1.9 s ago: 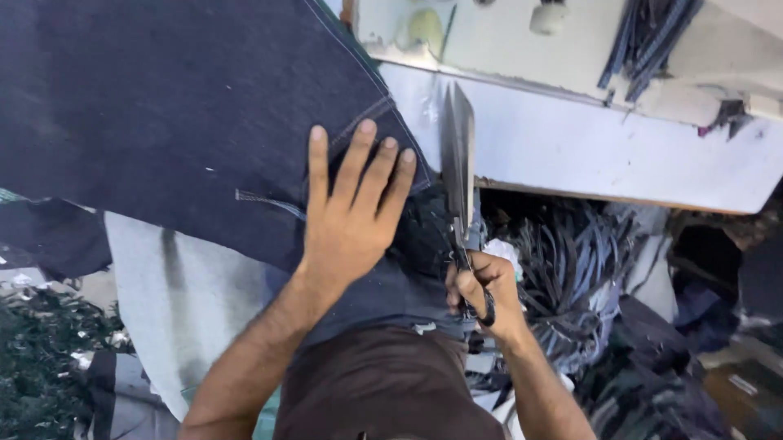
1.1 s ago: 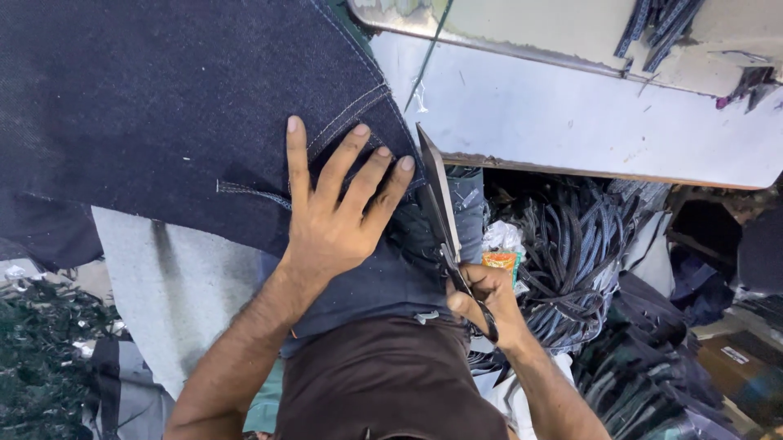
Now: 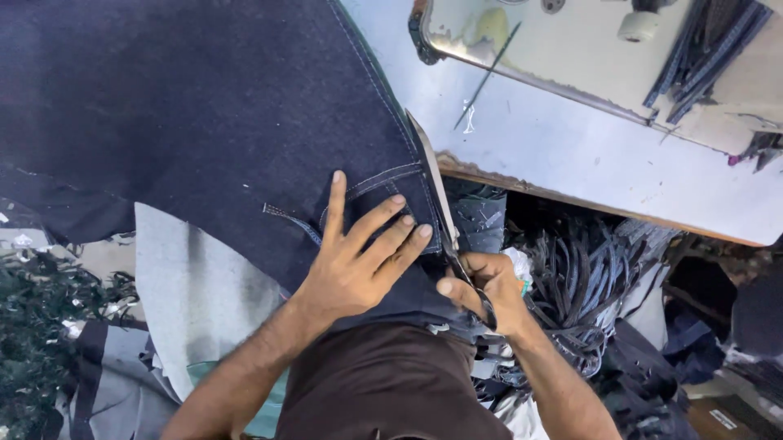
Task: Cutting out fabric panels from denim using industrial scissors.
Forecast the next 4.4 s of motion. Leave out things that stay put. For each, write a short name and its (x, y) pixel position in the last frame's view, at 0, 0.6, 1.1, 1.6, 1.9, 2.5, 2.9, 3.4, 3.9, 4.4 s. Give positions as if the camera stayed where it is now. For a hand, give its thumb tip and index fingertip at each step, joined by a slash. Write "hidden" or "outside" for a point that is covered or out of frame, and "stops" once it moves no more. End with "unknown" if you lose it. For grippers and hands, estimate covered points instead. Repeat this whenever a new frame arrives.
large metal tailor scissors: (450, 238) (441, 218) (435, 220) (425, 168) (424, 164) (440, 145) outside outside stops
denim panel with coin pocket: (208, 116) (189, 103) (163, 105) (139, 88) (106, 57) (57, 1) (101, 57) (89, 206) (163, 334) (140, 324)
left hand: (410, 255)/(424, 231) (403, 263)/(418, 235) (398, 295)/(414, 267) (399, 300)/(415, 275) (384, 238)/(386, 186) (304, 87)/outside (369, 241)/(370, 184) (178, 388)/(237, 330) unknown
right hand: (442, 284)/(454, 291) (436, 262)/(455, 271) (446, 273)/(449, 271) (421, 222)/(430, 230) (419, 214)/(451, 236) (448, 210)/(473, 230) (397, 33)/(461, 39) (308, 248)/(224, 234) (130, 246)/(69, 217) (209, 27)/outside

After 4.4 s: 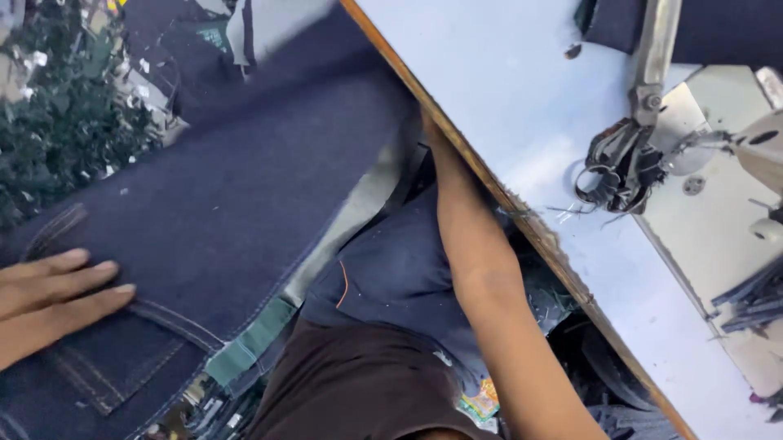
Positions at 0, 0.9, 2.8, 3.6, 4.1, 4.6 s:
large metal tailor scissors: (647, 103) (647, 103) (723, 312) (721, 323) stops
denim panel with coin pocket: (226, 214) (285, 207) (340, 210) stops
denim panel with gold B logo: hidden hidden outside (355, 169) (448, 202) (419, 175)
left hand: (79, 312)/(128, 288) (170, 374)/(198, 339) outside (224, 108)/(238, 110) outside (357, 155)/(392, 107)
right hand: (429, 86)/(445, 67) (406, 186)/(391, 159) (668, 360)/(709, 365) (427, 232)/(434, 267) (559, 249)/(527, 265) (522, 225)/(496, 218)

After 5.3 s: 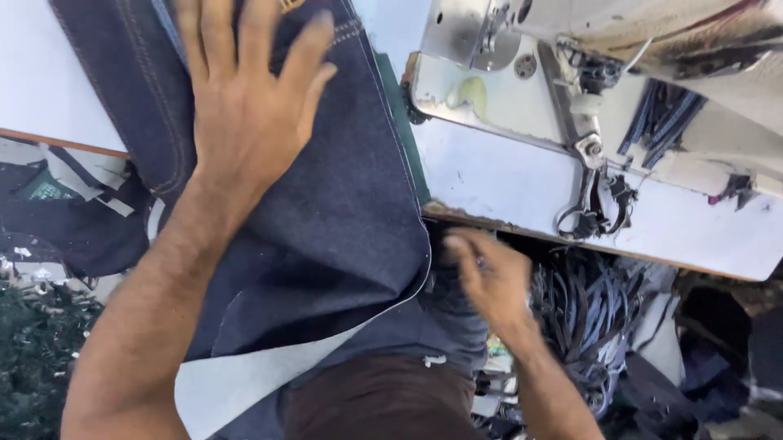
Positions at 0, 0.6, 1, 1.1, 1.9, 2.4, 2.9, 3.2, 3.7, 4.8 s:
large metal tailor scissors: (590, 149) (560, 211) (458, 305) (450, 285) (450, 292) (417, 235) (418, 235) (418, 230) (435, 265) (414, 193)
denim panel with gold B logo: (300, 196) (294, 195) (303, 199) (305, 203) (290, 192) (270, 189) (262, 189) (265, 184) (269, 183) (275, 178)
left hand: (326, 82)/(321, 39) (371, 162)/(356, 110) (402, 201)/(357, 116) (402, 202)/(355, 119) (399, 222)/(360, 131) (386, 222)/(359, 136) (381, 222)/(356, 135) (380, 225)/(360, 140) (380, 225)/(358, 147) (369, 160)/(359, 102)
right hand: (456, 238)/(458, 231) (546, 276)/(557, 258) (452, 357)/(463, 354) (431, 334)/(452, 323) (450, 336)/(456, 345) (398, 284)/(416, 287) (407, 280)/(421, 305) (431, 284)/(425, 299) (463, 313)/(446, 329) (402, 234)/(411, 263)

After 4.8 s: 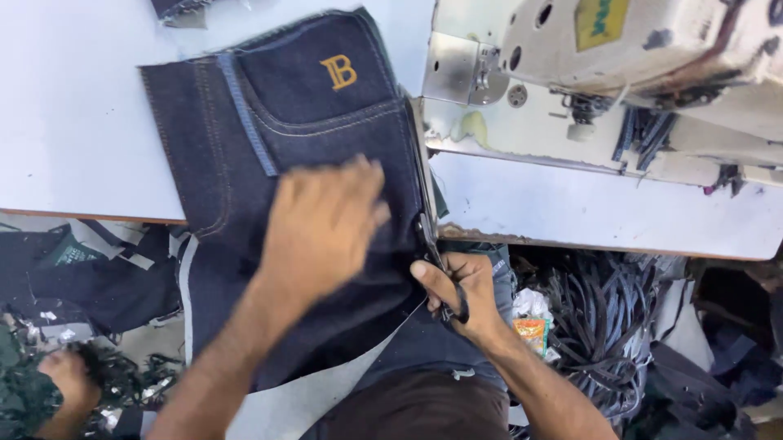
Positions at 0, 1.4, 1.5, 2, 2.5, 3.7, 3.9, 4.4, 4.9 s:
large metal tailor scissors: (428, 230) (422, 256) (421, 256) (440, 247) (482, 282) (411, 264) (406, 267) (382, 260) (370, 130)
denim panel with gold B logo: (306, 238) (298, 297) (298, 297) (301, 294) (104, 251) (195, 238) (189, 235) (182, 240) (188, 256)
left hand: (386, 209)/(371, 161) (393, 183)/(369, 115) (393, 183)/(369, 115) (389, 183)/(365, 123) (219, 123)/(228, 79) (310, 236)/(282, 75) (312, 236)/(280, 73) (308, 241)/(274, 72) (308, 239)/(304, 124)
right hand: (421, 267)/(432, 291) (429, 293)/(437, 316) (428, 292)/(437, 315) (442, 285)/(455, 311) (484, 312)/(485, 329) (447, 298)/(474, 304) (443, 299)/(474, 308) (422, 286)/(456, 301) (397, 174)/(441, 176)

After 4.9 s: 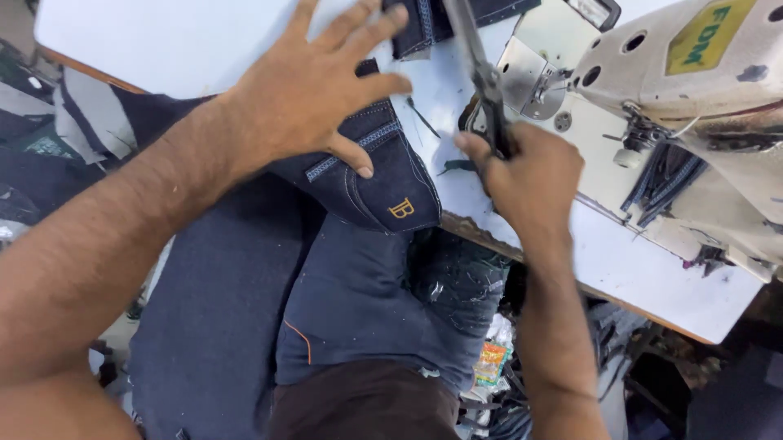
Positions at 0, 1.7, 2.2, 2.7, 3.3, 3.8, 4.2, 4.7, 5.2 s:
large metal tailor scissors: (486, 83) (433, 123) (433, 123) (433, 123) (433, 123) (494, 105) (510, 229) (611, 211) (593, 220)
denim panel with gold B logo: (275, 141) (94, 334) (102, 280) (205, 324) (208, 300) (282, 316) stops
denim panel with coin pocket: (440, 18) (440, 18) (440, 18) (440, 18) (440, 18) (440, 18) (407, 73) (375, 125) (382, 134)
right hand: (461, 147)/(495, 164) (169, 131)/(152, 113) (283, 104)/(271, 90) (322, 145)/(306, 146) (324, 172)/(309, 155) (466, 178)/(490, 134) (488, 284)/(512, 264) (589, 266)/(615, 254) (464, 287)/(479, 267)

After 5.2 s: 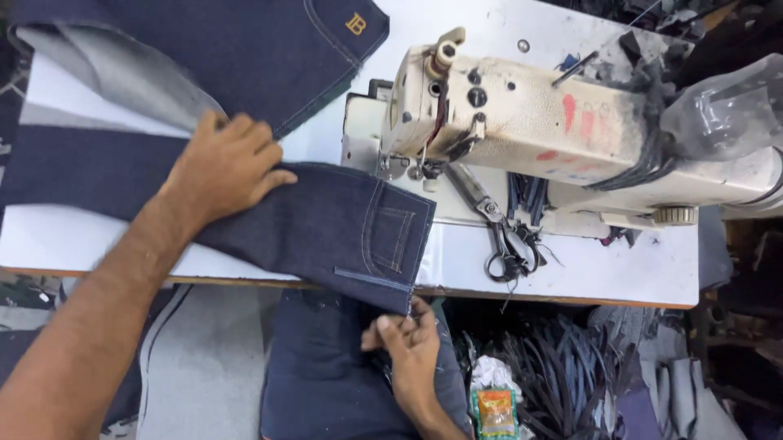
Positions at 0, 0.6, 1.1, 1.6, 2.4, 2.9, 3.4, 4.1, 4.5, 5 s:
large metal tailor scissors: (489, 211) (489, 211) (489, 211) (489, 211) (489, 211) (489, 211) (500, 225) (382, 360) (383, 359) (433, 371)
denim panel with coin pocket: (251, 208) (251, 180) (215, 35) (160, 211) (201, 278) (184, 247) (189, 257) (182, 258) (176, 256) (245, 243)
left hand: (292, 180)/(271, 151) (234, 113)/(196, 95) unknown
right hand: (388, 313)/(406, 291) (383, 273)/(382, 258) (300, 159)/(304, 166) (346, 298)/(329, 271) (362, 320)/(357, 313) (397, 305)/(398, 298) (498, 285)/(506, 260) (414, 374)/(418, 414) (400, 392)/(416, 412) (438, 413)/(431, 424)

